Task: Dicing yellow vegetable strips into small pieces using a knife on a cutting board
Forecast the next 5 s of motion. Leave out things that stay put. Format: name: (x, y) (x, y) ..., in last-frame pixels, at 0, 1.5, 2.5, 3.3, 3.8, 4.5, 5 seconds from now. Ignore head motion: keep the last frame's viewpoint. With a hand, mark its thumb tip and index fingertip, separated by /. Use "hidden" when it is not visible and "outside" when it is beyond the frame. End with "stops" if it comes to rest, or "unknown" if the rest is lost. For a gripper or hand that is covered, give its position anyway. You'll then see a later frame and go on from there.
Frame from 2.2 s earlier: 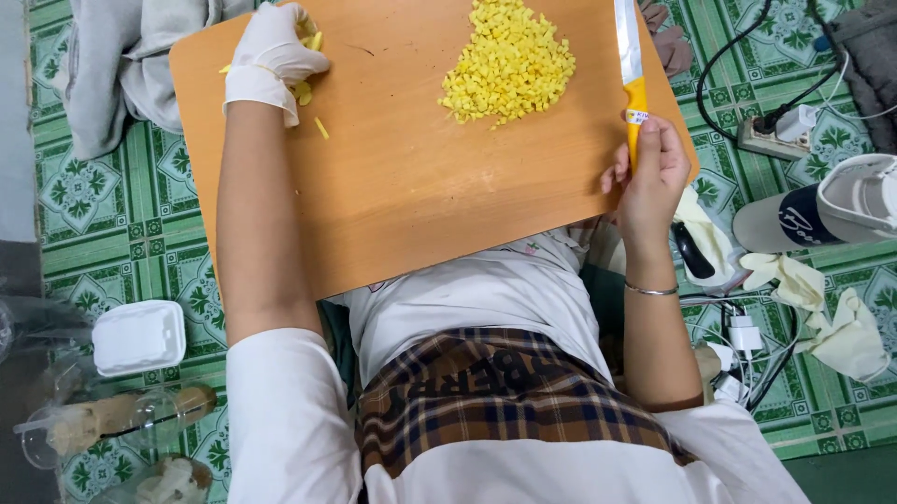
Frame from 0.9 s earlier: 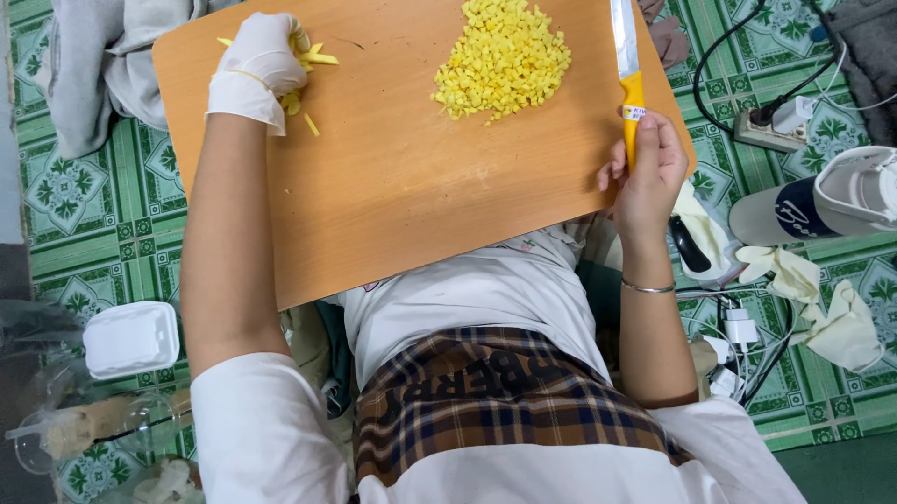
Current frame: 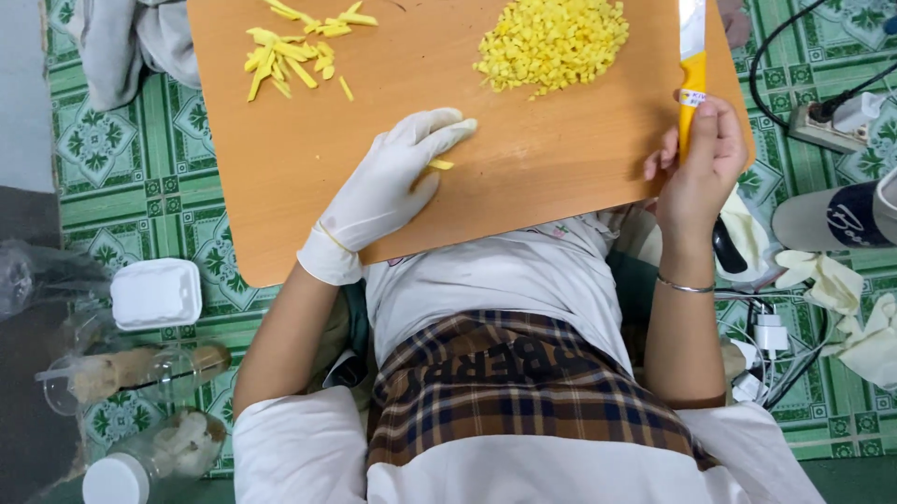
yellow-handled knife: (692, 59) (542, 172) (550, 157) (516, 188) (502, 200) (500, 195) (493, 190)
small bunch of yellow vegetable strips: (439, 160) (436, 151) (445, 137) (437, 163) stops
left hand: (430, 183)/(471, 132) (420, 154)/(429, 139) (422, 133)/(431, 120) (437, 206)/(419, 149) (435, 189)/(430, 143) (455, 173)/(448, 143) (456, 170)/(454, 146)
right hand: (718, 102)/(697, 92) (569, 217)/(565, 180) (575, 189)/(578, 163) (534, 241)/(529, 190) (522, 253)/(515, 199) (523, 249)/(512, 194) (515, 234)/(498, 186)

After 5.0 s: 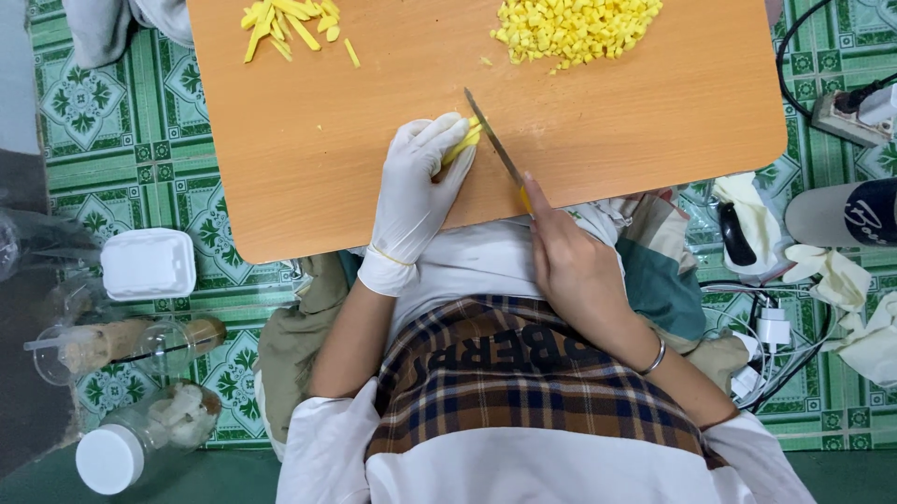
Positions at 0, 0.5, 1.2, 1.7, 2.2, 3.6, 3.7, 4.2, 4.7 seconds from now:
yellow-handled knife: (516, 176) (507, 175) (501, 155) (494, 163) (485, 151) (500, 179) (522, 174) (562, 191) (529, 140)
left hand: (474, 152)/(473, 126) (471, 151)/(470, 124) (470, 151)/(465, 130) (471, 149)/(464, 128) (474, 152)/(467, 133) (466, 157)/(458, 134) stops
right hand: (537, 226)/(522, 173) (538, 224)/(508, 174) (520, 198)/(509, 153) (518, 202)/(502, 160) (510, 205)/(491, 154) (521, 218)/(511, 176) (540, 217)/(535, 178) (597, 233)/(587, 198) (548, 191)/(542, 144)

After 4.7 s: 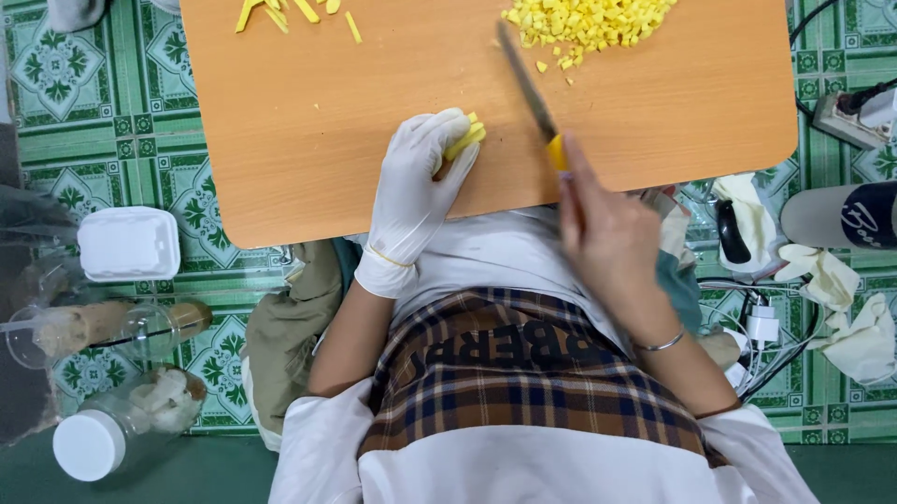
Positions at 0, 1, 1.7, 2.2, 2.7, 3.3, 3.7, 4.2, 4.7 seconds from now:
yellow-handled knife: (548, 129) (498, 158) (504, 155) (497, 163) (498, 164) (483, 147) (507, 145) (494, 161) (489, 161)
right hand: (564, 184)/(562, 133) (522, 202)/(501, 159) (526, 205)/(516, 158) (519, 208)/(505, 165) (521, 209)/(504, 166) (504, 195)/(484, 148) (525, 192)/(515, 150) (515, 202)/(503, 165) (515, 204)/(494, 167)

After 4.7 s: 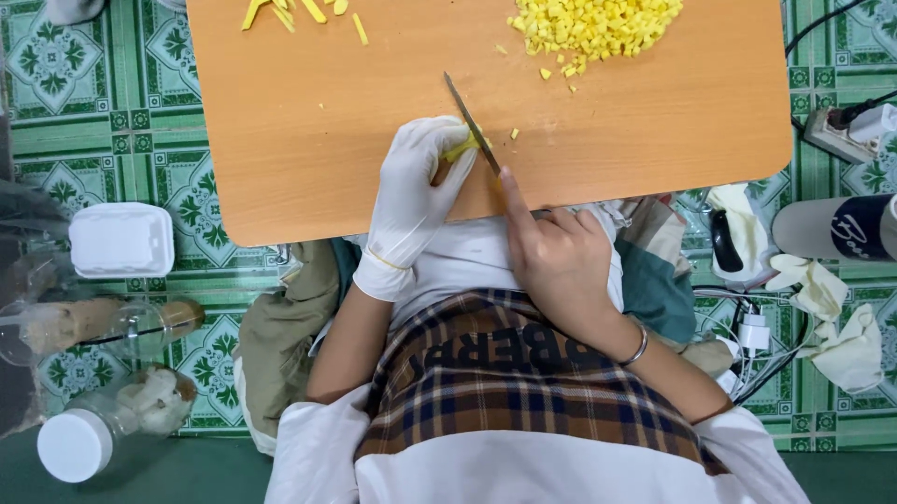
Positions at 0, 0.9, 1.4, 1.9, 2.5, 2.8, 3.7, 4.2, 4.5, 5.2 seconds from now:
yellow-handled knife: (495, 165) (508, 155) (497, 164) (497, 166) (488, 154) (483, 148) (518, 150) (495, 169) (492, 171) (517, 157)
right hand: (520, 209)/(500, 172) (523, 201)/(514, 158) (517, 204)/(506, 165) (518, 205)/(504, 167) (510, 201)/(484, 157) (505, 193)/(483, 148) (537, 192)/(532, 155) (518, 213)/(503, 170) (519, 214)/(497, 176) (536, 203)/(526, 160)

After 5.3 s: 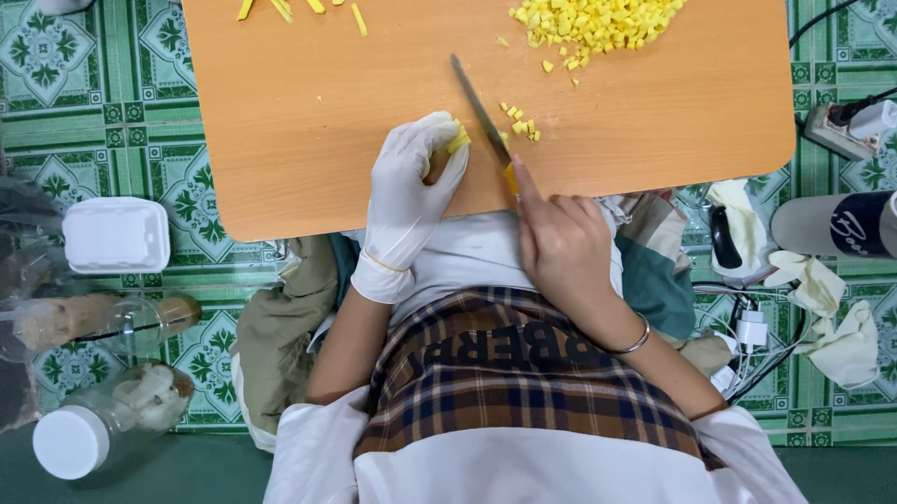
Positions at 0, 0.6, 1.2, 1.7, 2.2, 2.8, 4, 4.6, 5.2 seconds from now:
yellow-handled knife: (505, 155) (491, 165) (480, 162) (495, 160) (486, 168) (495, 167) (573, 100) (581, 197) (604, 122)
right hand: (524, 203)/(512, 160) (515, 205)/(497, 168) (509, 205)/(481, 167) (517, 205)/(505, 163) (512, 208)/(492, 171) (527, 211)/(501, 169) (595, 153)/(588, 106) (620, 226)/(607, 197) (642, 159)/(638, 138)

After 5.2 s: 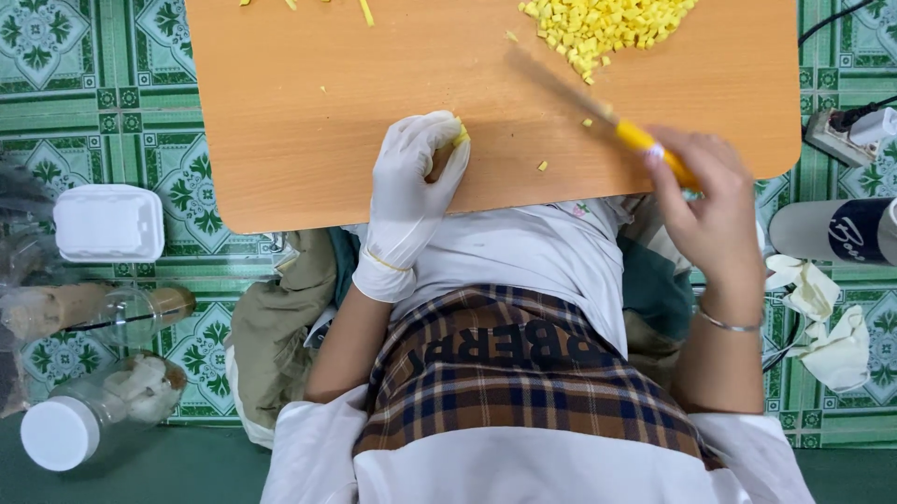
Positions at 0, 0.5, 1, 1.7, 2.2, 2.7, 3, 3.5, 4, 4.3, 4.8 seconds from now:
yellow-handled knife: (612, 122) (580, 147) (499, 165) (490, 170) (496, 168) (601, 71) (545, 126) (495, 170) (490, 172) (481, 157) (495, 158)
right hand: (650, 160)/(646, 139) (606, 201)/(609, 169) (526, 213)/(511, 167) (519, 217)/(499, 175) (524, 207)/(508, 171) (618, 133)/(623, 78) (563, 181)/(559, 132) (523, 216)/(505, 176) (521, 216)/(493, 179) (509, 196)/(483, 163) (519, 199)/(503, 163)

